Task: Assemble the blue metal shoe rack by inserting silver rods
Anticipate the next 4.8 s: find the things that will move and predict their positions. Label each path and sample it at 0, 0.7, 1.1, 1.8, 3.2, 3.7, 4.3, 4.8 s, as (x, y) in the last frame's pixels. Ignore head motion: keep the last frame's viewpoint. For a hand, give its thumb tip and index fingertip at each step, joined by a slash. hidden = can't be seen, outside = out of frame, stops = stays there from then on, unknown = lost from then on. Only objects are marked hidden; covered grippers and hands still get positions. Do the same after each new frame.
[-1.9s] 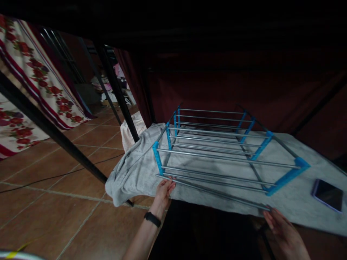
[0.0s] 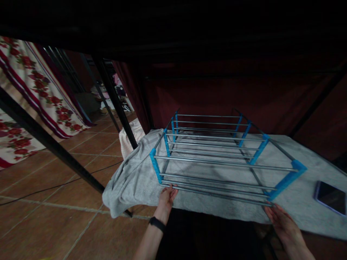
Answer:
silver metal rod: (211, 194) (213, 193) (212, 193) (210, 191) (210, 192) (205, 189) (209, 190) (209, 192)
right hand: (272, 209)/(276, 208) (270, 209)/(273, 206) (270, 210)/(273, 206) (271, 205)/(275, 202) (269, 206)/(274, 200) (269, 205)/(271, 198) (270, 206)/(272, 198) (274, 209)/(276, 202)

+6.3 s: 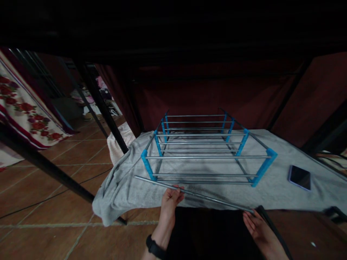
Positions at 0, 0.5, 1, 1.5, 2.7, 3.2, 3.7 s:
silver metal rod: (191, 194) (177, 188) (176, 177) (206, 153) (203, 195) (204, 195) (204, 191)
left hand: (181, 189)/(178, 188) (186, 190)/(183, 187) (193, 189)/(192, 187) (198, 190)/(199, 184) (191, 199)/(198, 193) (189, 199)/(195, 193) (172, 194)/(177, 190)
right hand: (250, 218)/(254, 212) (235, 224)/(235, 219) (220, 225)/(217, 223) (216, 224)/(211, 219) (246, 201)/(248, 199) (248, 198)/(250, 197) (251, 192)/(256, 194)

